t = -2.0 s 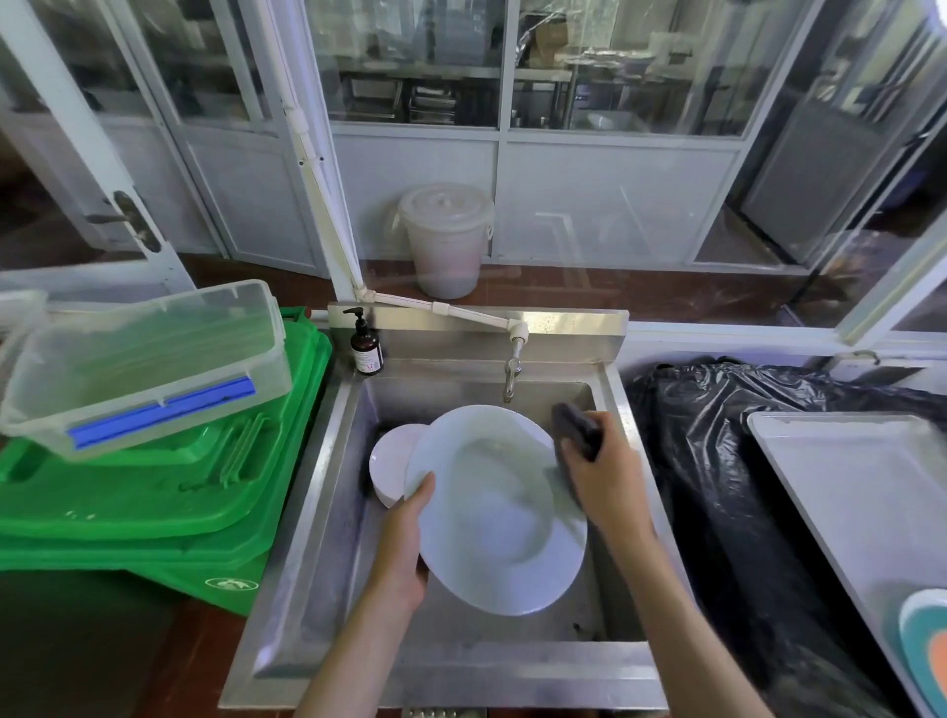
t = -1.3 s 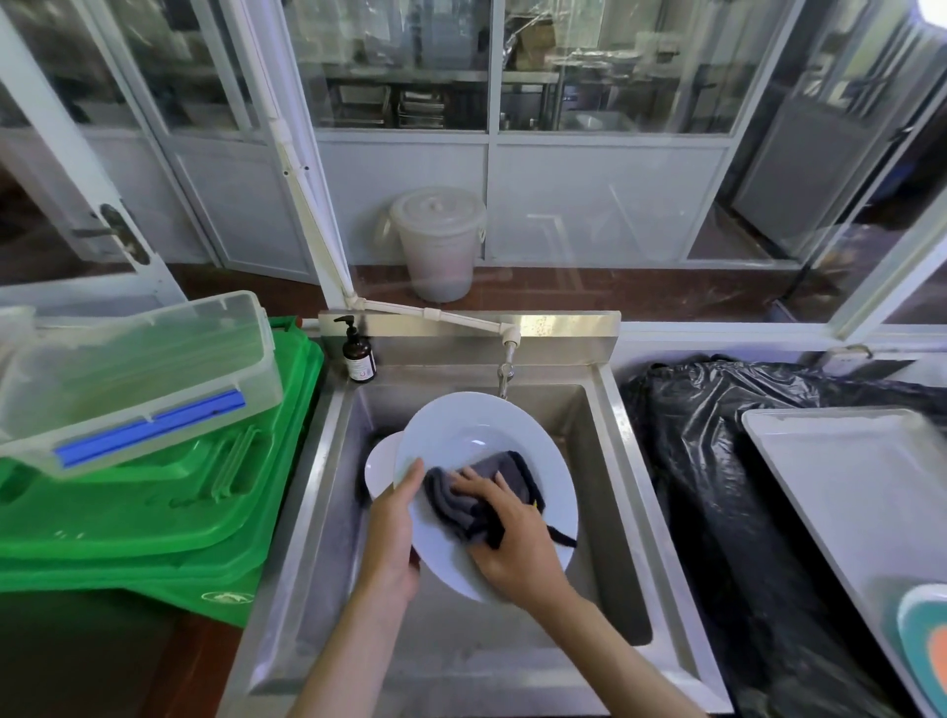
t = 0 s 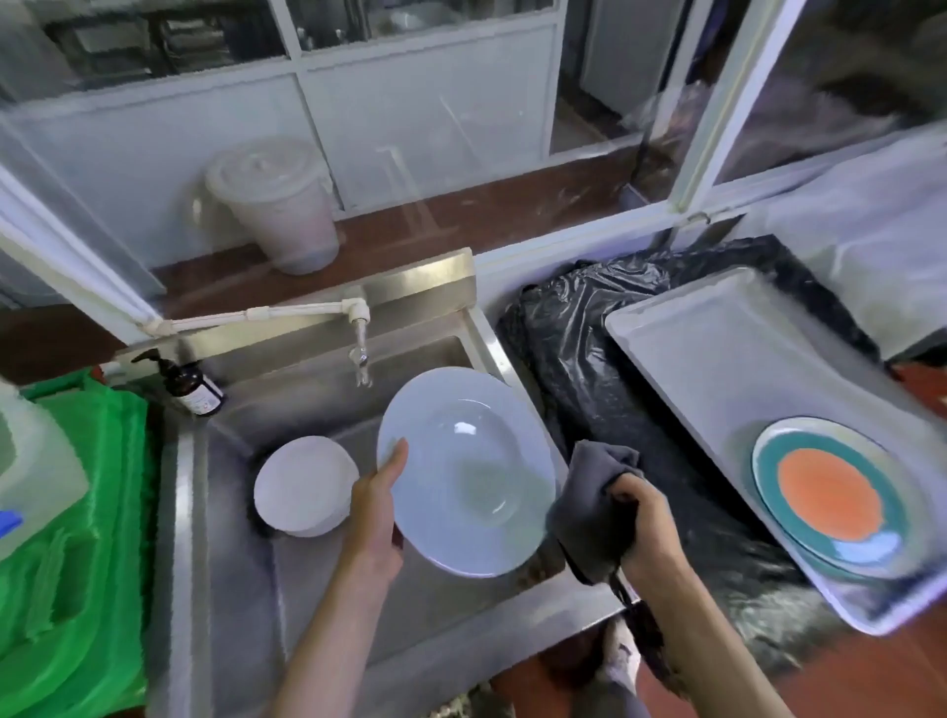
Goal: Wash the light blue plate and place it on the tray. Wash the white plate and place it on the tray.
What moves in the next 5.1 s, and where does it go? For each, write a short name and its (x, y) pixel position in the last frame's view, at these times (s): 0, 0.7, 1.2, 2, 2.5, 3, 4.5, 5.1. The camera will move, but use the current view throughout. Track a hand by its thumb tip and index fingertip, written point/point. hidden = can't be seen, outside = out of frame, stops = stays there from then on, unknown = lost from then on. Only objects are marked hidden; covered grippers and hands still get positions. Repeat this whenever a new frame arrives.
light blue deep plate: (466, 471) (714, 453) (794, 495) (794, 503) (791, 475) stops
dark gray cloth: (595, 508) (872, 542) outside outside (865, 481) (606, 464) (383, 520) (395, 514)
white plate: (306, 483) (306, 483) (306, 483) (306, 483) (306, 483) (306, 483) (316, 491) (323, 496)
left hand: (406, 441)/(421, 438) (712, 393)/(712, 402) (807, 436)/(799, 428) (799, 448)/(767, 452) (805, 436)/(798, 458) (596, 442)/(588, 455) (294, 524)/(304, 535) (301, 527)/(294, 515)
right hand: (607, 492)/(598, 486) (881, 530)/(908, 529) outside outside (877, 454)/(870, 442) (593, 448)/(607, 421) (380, 521)/(384, 502) (391, 516)/(395, 496)

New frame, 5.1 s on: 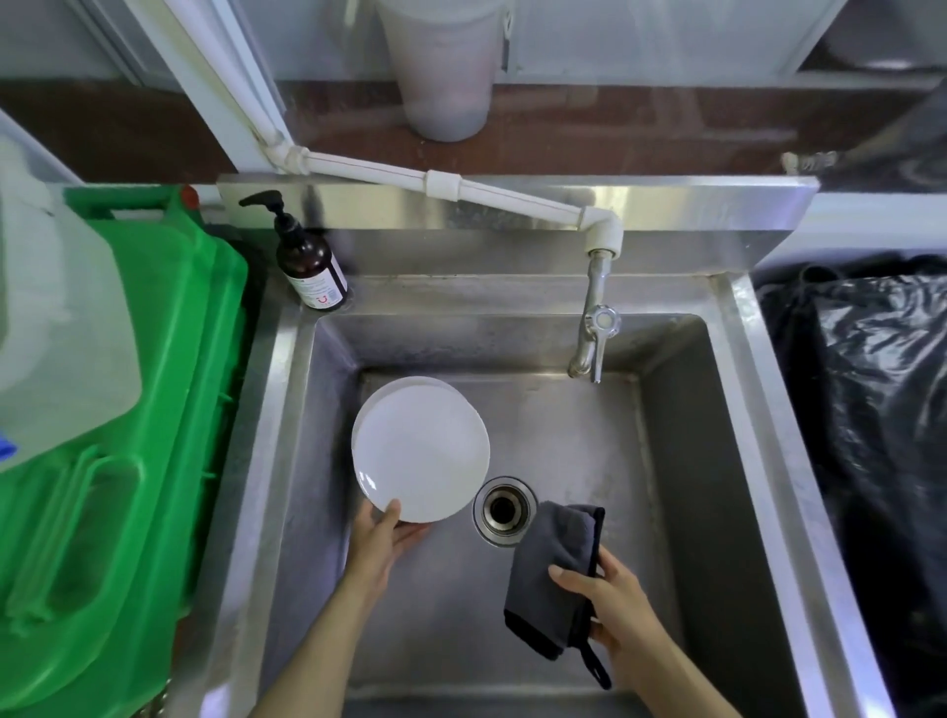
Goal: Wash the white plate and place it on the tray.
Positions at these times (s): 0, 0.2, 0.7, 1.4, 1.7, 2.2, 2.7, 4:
dark gray cloth: (553, 576) (577, 592) (655, 681) outside outside outside outside outside
white plate: (422, 452) (442, 440) (496, 446) (547, 527) (544, 543) (543, 543) (506, 562) outside
left hand: (398, 504)/(391, 481) (410, 488)/(402, 462) (424, 469)/(424, 478) (476, 517)/(482, 498) (461, 537)/(493, 497) (448, 551)/(487, 520) (454, 548)/(445, 536) outside
right hand: (547, 577)/(557, 543) (569, 598)/(581, 560) (646, 688)/(662, 641) outside/(679, 704) outside/(687, 707) outside outside outside

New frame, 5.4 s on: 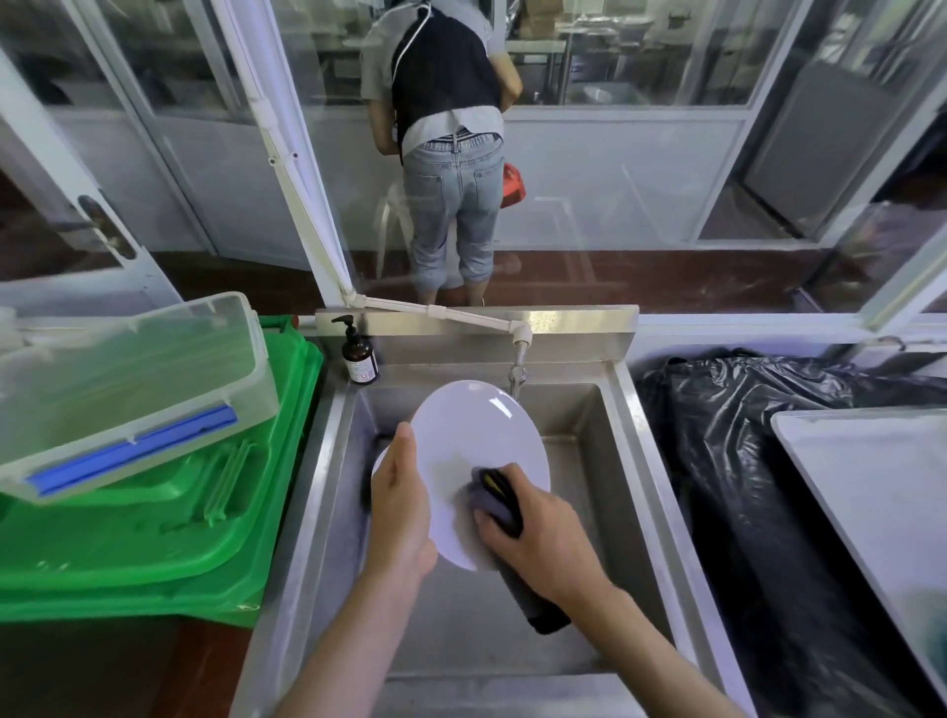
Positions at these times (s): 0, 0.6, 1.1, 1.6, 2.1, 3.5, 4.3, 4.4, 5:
dark gray cloth: (511, 533) (527, 485) (530, 490) (488, 549) (499, 553) (561, 562) (525, 490) (525, 492) (575, 494)
white plate: (473, 472) (511, 518) (509, 521) (511, 509) (491, 512) (465, 496) (501, 566) (498, 570) (514, 533)
left hand: (404, 423)/(433, 425) (450, 450)/(479, 448) (454, 458)/(482, 451) (445, 458)/(484, 480) (434, 459)/(464, 466) (435, 475)/(419, 450) (525, 519)/(511, 475) stops
right hand: (484, 511)/(496, 493) (506, 446)/(526, 437) (513, 454)/(524, 437) (465, 503)/(471, 493) (485, 520)/(488, 500) (542, 482)/(550, 488) (507, 432)/(536, 439) (481, 452)/(529, 449) (572, 408)/(559, 425)

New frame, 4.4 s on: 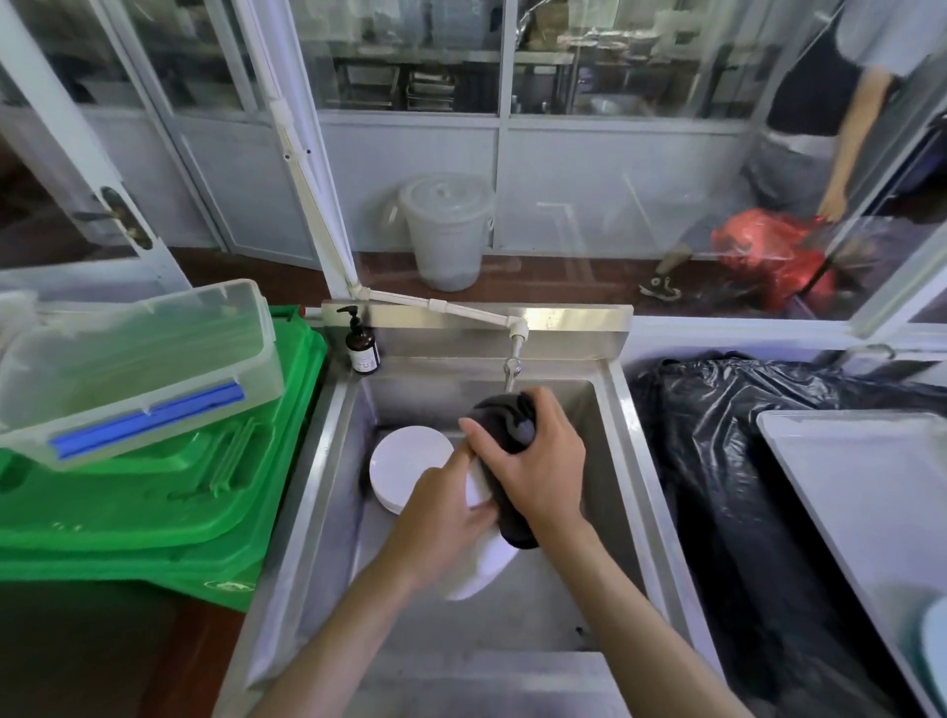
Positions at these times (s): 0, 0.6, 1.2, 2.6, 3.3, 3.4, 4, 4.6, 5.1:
dark gray cloth: (507, 459) (557, 468) (545, 468) (536, 454) (551, 465) (557, 461) (531, 497) (502, 491) (515, 485)
white plate: (481, 530) (497, 499) (495, 524) (496, 506) (491, 502) (492, 494) (470, 437) (451, 436) (458, 445)
left hand: (510, 494)/(503, 443) (510, 485)/(496, 443) (514, 500)/(490, 476) (532, 490)/(524, 453) (503, 475)/(471, 452) (495, 463)/(462, 440) (440, 398)/(437, 405) (426, 399)/(438, 406) (450, 414)/(448, 448)
right hand: (469, 421)/(514, 421) (556, 387)/(545, 405) (519, 401)/(531, 414) (507, 407)/(528, 414) (551, 389)/(551, 408) (557, 385)/(560, 406) (532, 441)/(543, 439) (489, 439)/(506, 438) (524, 425)/(542, 440)

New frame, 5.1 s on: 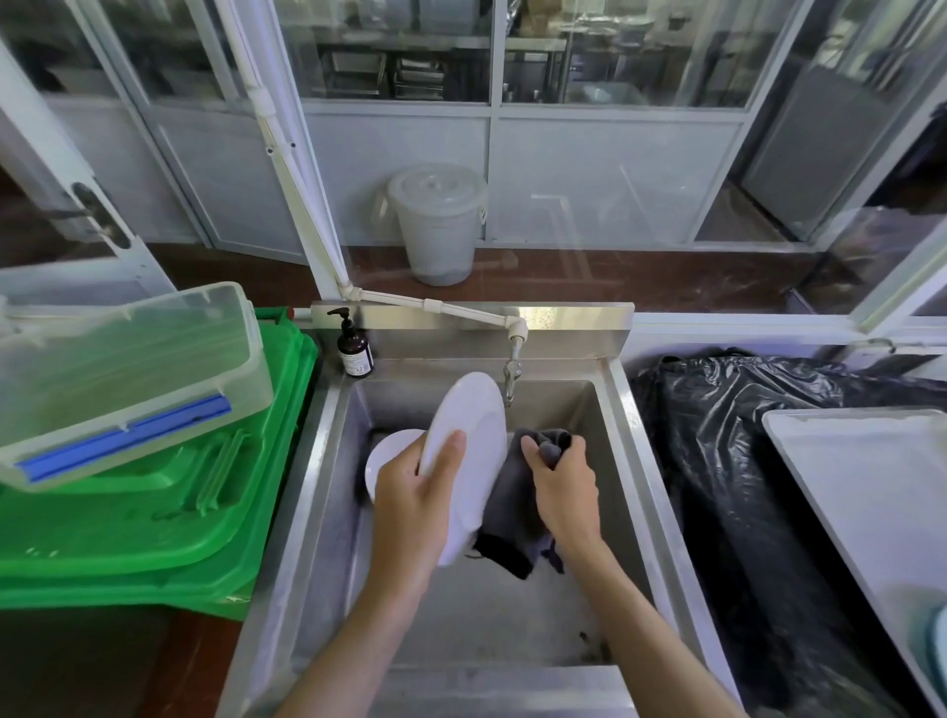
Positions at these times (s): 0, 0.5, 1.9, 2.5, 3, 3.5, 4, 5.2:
dark gray cloth: (521, 500) (513, 541) (502, 470) (502, 430) (480, 533) (677, 568) (871, 630) outside
white plate: (463, 466) (476, 460) (462, 476) (484, 489) (464, 469) (560, 475) (735, 535) (858, 526)
left hand: (455, 434)/(451, 469) (538, 521)/(535, 471) (401, 418)/(418, 414) (430, 420)/(461, 436) (401, 406)/(425, 421) (508, 404)/(524, 419) (715, 462)/(723, 466) (851, 508)/(831, 493)
right hand: (530, 437)/(548, 452) (516, 445)/(515, 451) (507, 501)/(492, 464) (492, 438)/(500, 413) (487, 556)/(448, 526) (673, 507)/(656, 507) (898, 595)/(871, 590) outside

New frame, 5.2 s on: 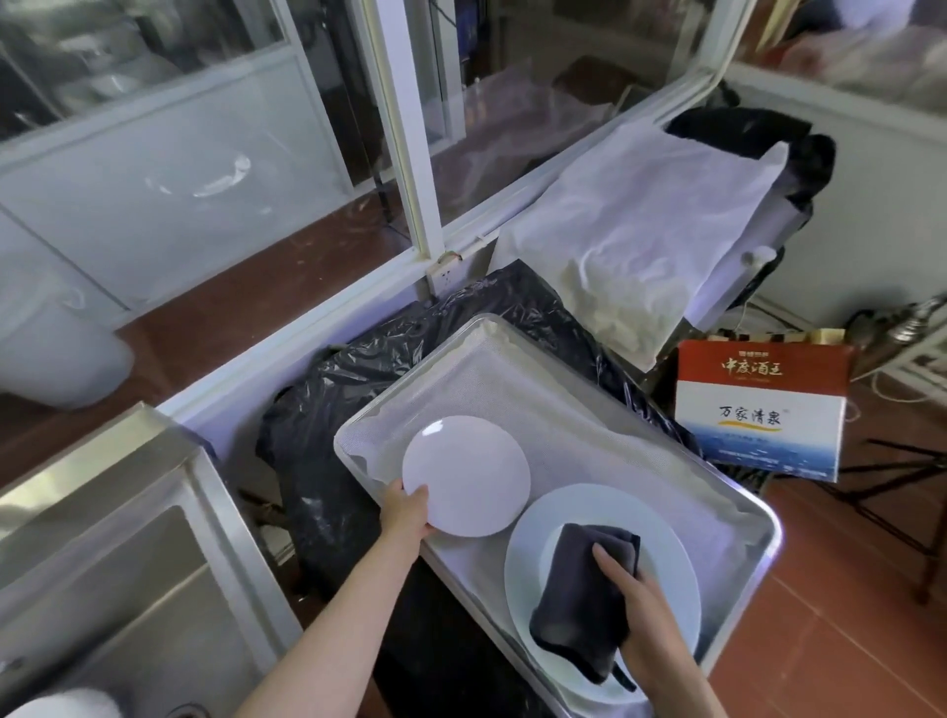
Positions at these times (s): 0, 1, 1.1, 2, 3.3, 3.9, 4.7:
dark gray cloth: (586, 597) outside outside outside outside outside outside
white plate: (466, 475) (483, 467) stops
white plate: (62, 706) (62, 706) (62, 706) outside outside outside outside
left hand: (423, 493)/(416, 479) (190, 710)/(204, 717) outside outside outside outside outside
right hand: (593, 555)/(586, 545) (294, 693)/(319, 678) outside/(271, 714) outside outside outside outside

